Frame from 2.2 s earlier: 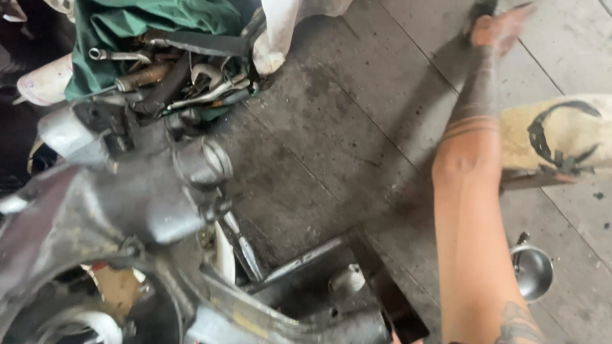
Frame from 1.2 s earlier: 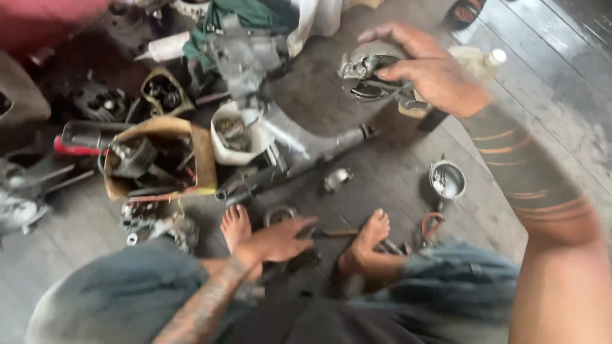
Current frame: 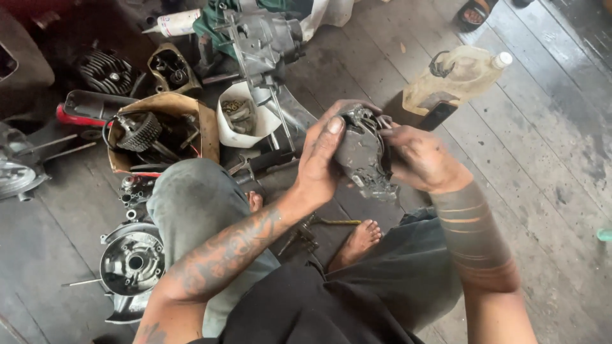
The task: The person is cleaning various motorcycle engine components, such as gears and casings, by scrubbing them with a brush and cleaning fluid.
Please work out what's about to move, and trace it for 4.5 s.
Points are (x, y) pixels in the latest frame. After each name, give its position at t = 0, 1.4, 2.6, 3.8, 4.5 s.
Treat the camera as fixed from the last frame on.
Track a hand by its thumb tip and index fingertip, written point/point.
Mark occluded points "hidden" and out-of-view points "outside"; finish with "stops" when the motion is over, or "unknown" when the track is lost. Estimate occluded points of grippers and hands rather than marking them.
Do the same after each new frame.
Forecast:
greasy metal gear selector housing: (363, 151) (347, 124) (346, 134) (349, 120) (347, 125)
left hand: (339, 117)/(376, 103) (328, 86)/(356, 94) (334, 95)/(362, 104) (327, 84)/(363, 90) (329, 89)/(361, 99)
right hand: (386, 171)/(377, 133) (408, 134)/(404, 133) (366, 157)/(366, 159) (375, 168)/(380, 167) (351, 176)/(363, 181)

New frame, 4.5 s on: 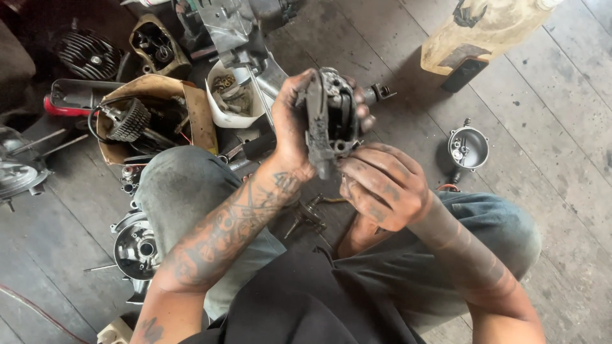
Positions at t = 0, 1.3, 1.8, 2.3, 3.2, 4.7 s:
greasy metal gear selector housing: (331, 117) (287, 103) (282, 98) (299, 68) (322, 117) (216, 115)
yellow-handled brush: (333, 200) (338, 204) (333, 190) (414, 144) (346, 159) (433, 121)
left hand: (306, 74)/(345, 85) (248, 58)/(297, 60) (232, 39)/(289, 49) (247, 20)/(296, 15) (282, 71)/(322, 70) (160, 87)/(204, 67)
right hand: (339, 176)/(352, 182) (354, 207)/(350, 200) (359, 188)/(357, 189) (422, 184)/(422, 157) (370, 199)/(359, 166) (414, 152)/(421, 124)

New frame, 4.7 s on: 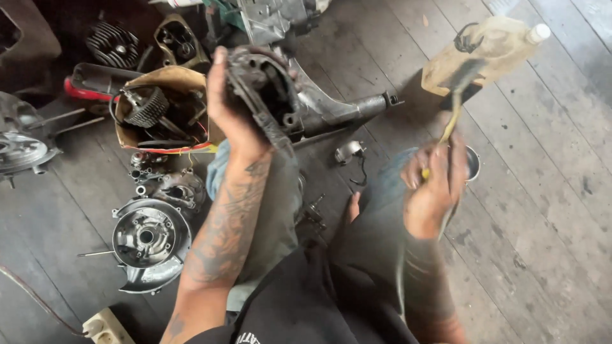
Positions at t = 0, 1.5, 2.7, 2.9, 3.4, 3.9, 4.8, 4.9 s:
greasy metal gear selector housing: (263, 94) (147, 141) (139, 134) (141, 132) (322, 37) (343, 36) (365, 45) (365, 47)
yellow-handled brush: (451, 119) hidden (393, 39) (413, 39) outside (402, 65) (415, 46) (411, 51)
silver engine crankcase on a metal stand: (277, 21) (296, 35) (294, 17) (303, 10) outside stops
left hand: (220, 62)/(259, 50) (111, 112)/(148, 100) (96, 102)/(144, 97) (103, 92)/(148, 93) outside outside (362, 9)/outside (363, 4)/(375, 1)
right hand: (431, 149)/(438, 124) (425, 14)/(430, 19) (367, 51)/(387, 43) (383, 44)/(396, 45) (524, 11)/outside (424, 66)/(429, 54) (419, 41)/(430, 42) (416, 40)/(429, 39)

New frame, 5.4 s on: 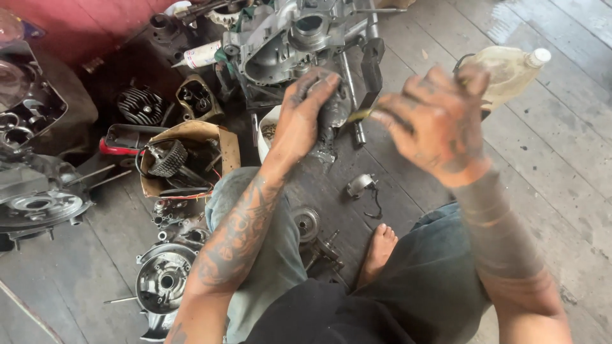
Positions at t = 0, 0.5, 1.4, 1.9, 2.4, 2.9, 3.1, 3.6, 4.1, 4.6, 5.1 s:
greasy metal gear selector housing: (330, 115) (331, 117) (333, 120) (341, 109) (344, 126) (327, 122) (334, 127) (329, 117) (293, 112) (325, 117) (299, 117)
yellow-handled brush: (365, 115) (357, 125) (371, 120) (371, 108) (375, 119) (427, 91) (365, 135) (364, 129) (380, 119) (369, 118) (391, 121)
left hand: (331, 77)/(340, 83) (335, 81)/(344, 94) (337, 83)/(343, 92) (346, 88)/(345, 82) (351, 95)/(353, 100) (323, 81)/(328, 78) (332, 86)/(339, 89) (323, 98)/(339, 88) (275, 107)/(292, 80) (327, 118)/(336, 90) (281, 103)/(296, 83)
right hand: (369, 101)/(382, 97) (368, 114)/(376, 108) (369, 113)/(378, 109) (374, 107)/(382, 104) (374, 117)/(382, 110) (429, 87)/(441, 86) (378, 120)/(389, 115) (373, 123)/(386, 118) (403, 116)/(408, 115) (389, 120)/(396, 117) (405, 124)/(412, 121)

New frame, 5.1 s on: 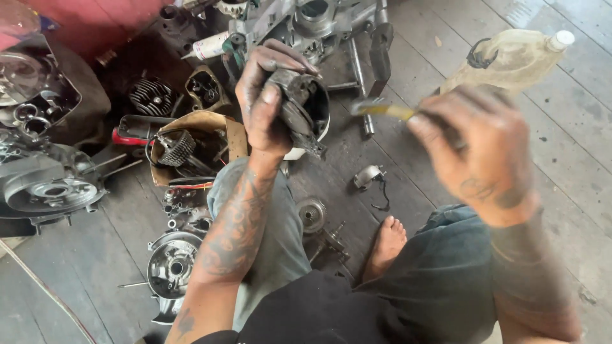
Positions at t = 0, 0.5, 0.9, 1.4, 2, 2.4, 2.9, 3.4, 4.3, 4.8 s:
greasy metal gear selector housing: (298, 107) (328, 114) (329, 114) (333, 117) (334, 114) (328, 104) (341, 100) (350, 123) (355, 133) (354, 117)
yellow-handled brush: (394, 112) (361, 128) (356, 129) (354, 142) (357, 125) (402, 114) (414, 96) (391, 115) (366, 142) (384, 123)
left hand: (279, 93)/(295, 72) (335, 107)/(337, 93) (340, 99)/(341, 93) (343, 99)/(345, 95) (337, 80)/(340, 86) (312, 67)/(320, 72) (331, 66)/(343, 76) (339, 82)/(353, 96) (350, 96)/(358, 96) (338, 87)/(345, 75)
right hand: (408, 115)/(416, 111) (370, 140)/(353, 128) (378, 136)/(358, 126) (372, 146)/(350, 141) (384, 137)/(363, 118) (413, 123)/(403, 114) (411, 101)/(412, 100) (400, 112)/(396, 112) (391, 119)/(388, 120) (402, 109)/(400, 109)

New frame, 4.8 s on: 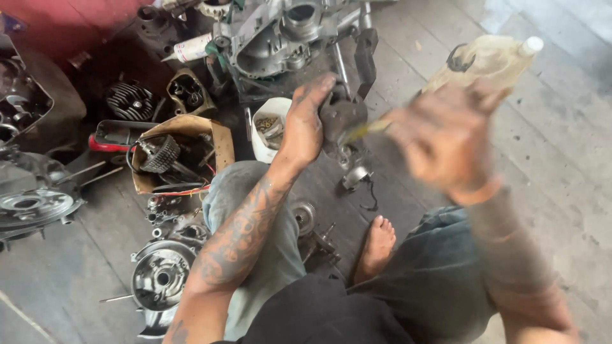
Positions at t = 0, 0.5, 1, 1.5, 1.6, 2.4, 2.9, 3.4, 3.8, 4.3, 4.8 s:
greasy metal gear selector housing: (342, 122) (337, 120) (337, 119) (315, 100) (307, 104) (300, 96) (300, 90) (304, 99) (311, 100) (326, 110) (340, 132)
yellow-handled brush: (373, 127) (393, 104) (366, 137) (425, 87) (405, 105) (420, 73) (374, 117) (401, 109) (396, 111) (383, 137) (365, 141)
left hand: (326, 93)/(333, 81) (316, 84)/(339, 93) (313, 86)/(338, 94) (277, 92)/(299, 88) (268, 92)/(289, 85) (259, 83)/(281, 77) (252, 78)/(271, 63) (269, 78)/(289, 71) (275, 80)/(295, 73) (296, 81)/(316, 77) (317, 93)/(344, 101)
right hand: (389, 113)/(388, 114) (400, 104)/(396, 106) (380, 119)/(379, 121) (429, 93)/(432, 94) (417, 103)/(420, 98) (422, 67)/(421, 76) (399, 100)/(402, 100) (410, 97)/(413, 97) (407, 99)/(410, 105) (402, 113)/(411, 116) (382, 119)/(384, 120)

